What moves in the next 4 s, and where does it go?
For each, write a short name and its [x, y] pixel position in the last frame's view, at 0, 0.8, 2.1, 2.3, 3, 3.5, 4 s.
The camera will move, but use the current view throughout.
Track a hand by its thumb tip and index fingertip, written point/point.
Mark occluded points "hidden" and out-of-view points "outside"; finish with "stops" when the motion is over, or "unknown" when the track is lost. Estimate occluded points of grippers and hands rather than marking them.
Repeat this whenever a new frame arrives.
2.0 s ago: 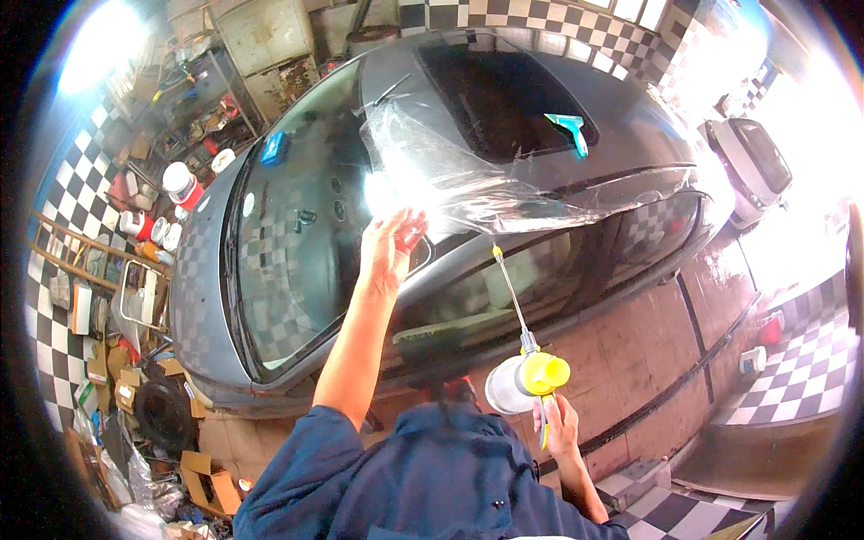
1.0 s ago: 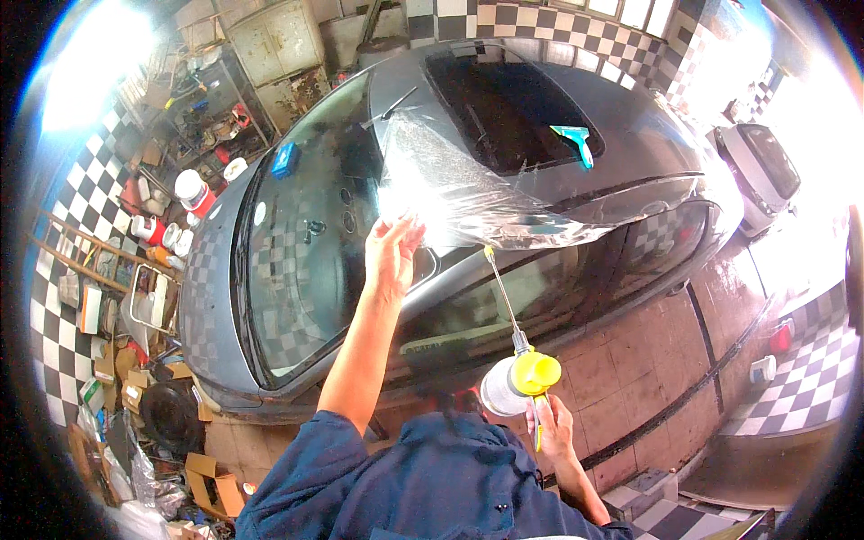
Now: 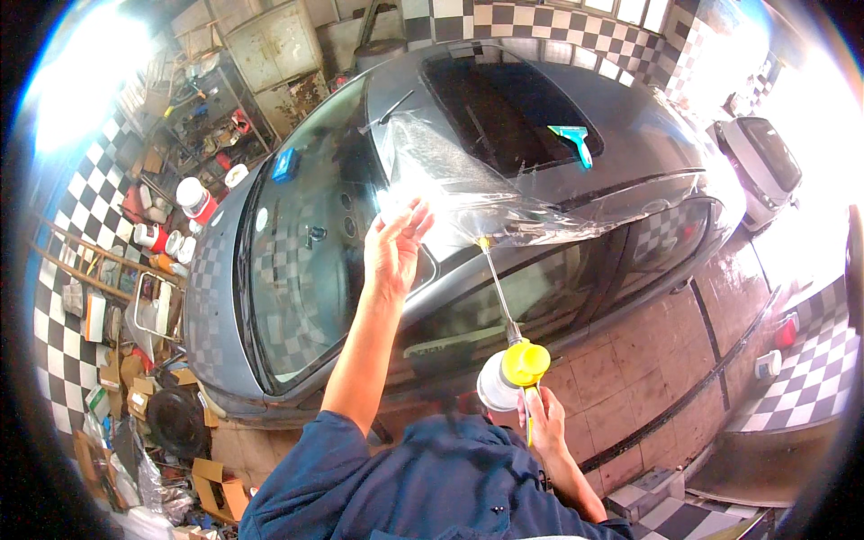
white and yellow pump sprayer: [512, 374] [492, 365] [485, 346] [484, 345] [495, 366] [500, 371] [509, 374]
clear plastic film sheet: [456, 189] [438, 201] [442, 188] [444, 188] [446, 190] [458, 194] [462, 199]
left hand: [407, 213]/[405, 203] [415, 225]/[406, 231] [407, 220]/[397, 230] [407, 218]/[396, 230] [402, 225]/[393, 234] [399, 223]/[392, 233] [393, 231]/[388, 241]
right hand: [531, 393]/[523, 396] [519, 379]/[510, 386] [505, 360]/[495, 368] [504, 359]/[494, 366] [511, 391]/[506, 396] [515, 394]/[511, 399] [522, 397]/[516, 401]

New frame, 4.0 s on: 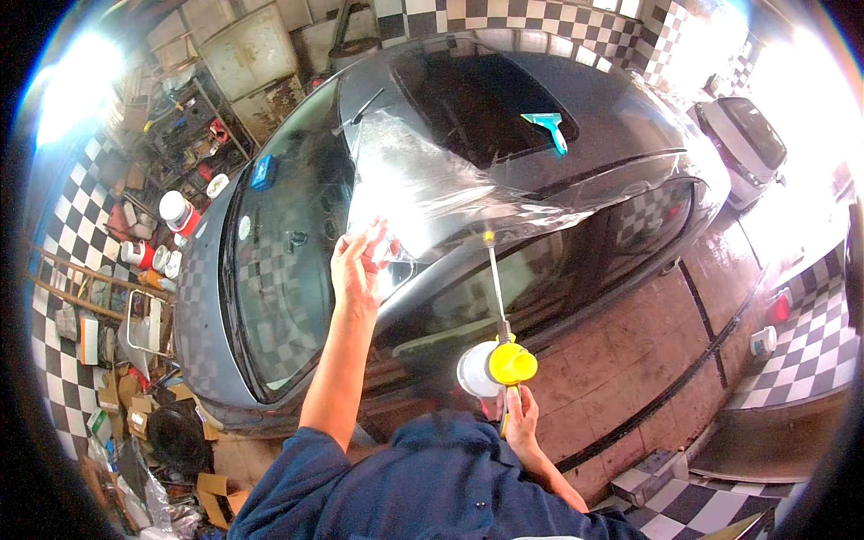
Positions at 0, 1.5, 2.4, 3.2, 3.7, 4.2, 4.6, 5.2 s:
white and yellow pump sprayer: [494, 367] [508, 358] [507, 356] [478, 324] [475, 333] [474, 347] [476, 362] [484, 367]
clear plastic film sheet: [432, 192] [438, 173] [438, 185] [432, 177] [425, 184] [431, 193] [424, 199] [420, 207]
left hand: [365, 229]/[361, 240] [358, 200]/[361, 199] [357, 218]/[355, 225] [359, 206]/[353, 215] [360, 217]/[354, 228] [368, 241]/[362, 247] [376, 262]/[372, 263] [383, 283]/[381, 283]
right hand: [509, 390]/[503, 394] [520, 381]/[512, 386] [522, 375]/[515, 379] [494, 338]/[488, 347] [492, 345]/[485, 354] [495, 358]/[489, 369] [500, 372]/[495, 381] [506, 379]/[505, 387]

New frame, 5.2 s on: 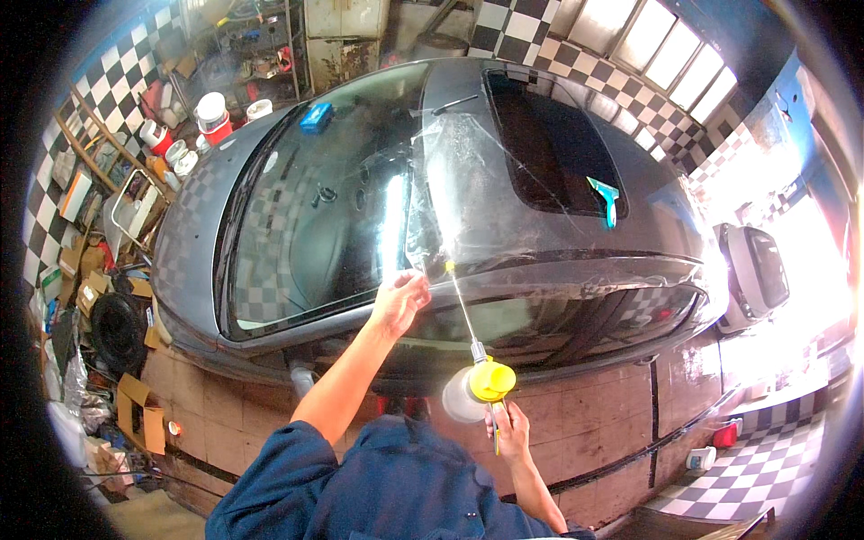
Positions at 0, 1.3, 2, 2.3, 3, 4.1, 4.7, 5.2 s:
white and yellow pump sprayer: [478, 389] [503, 440] [479, 423] [354, 331] [233, 272] [233, 286] stops
clear plastic film sheet: [486, 223] [481, 218] [474, 194] stops
left hand: [419, 277]/[416, 276] [412, 313]/[409, 314] [352, 325]/[351, 328] [311, 397]/[312, 400] [396, 500]/[399, 500] [322, 253]/[323, 256] [375, 203]/[371, 208] [405, 129]/[400, 134]
right hand: [496, 406]/[490, 413] [515, 466]/[525, 454] [509, 450]/[513, 432] [401, 353]/[401, 338] [239, 273]/[242, 273] [433, 324]/[434, 312] [457, 261]/[462, 247] [448, 272]/[459, 253]

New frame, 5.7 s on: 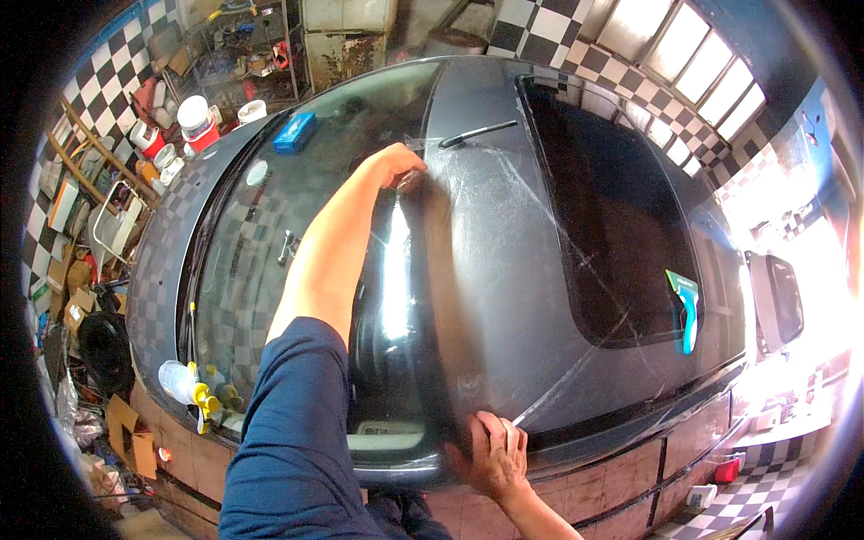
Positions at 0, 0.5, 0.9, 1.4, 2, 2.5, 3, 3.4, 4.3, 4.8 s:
left hand: [429, 167]/[423, 174] [446, 179]/[445, 178] [445, 200]/[439, 182] [453, 181]/[452, 168] [466, 155]/[461, 155] [461, 150]/[452, 153] [440, 145]/[437, 147] [459, 157]/[455, 159] [446, 148]/[440, 152] [444, 149]/[442, 153]

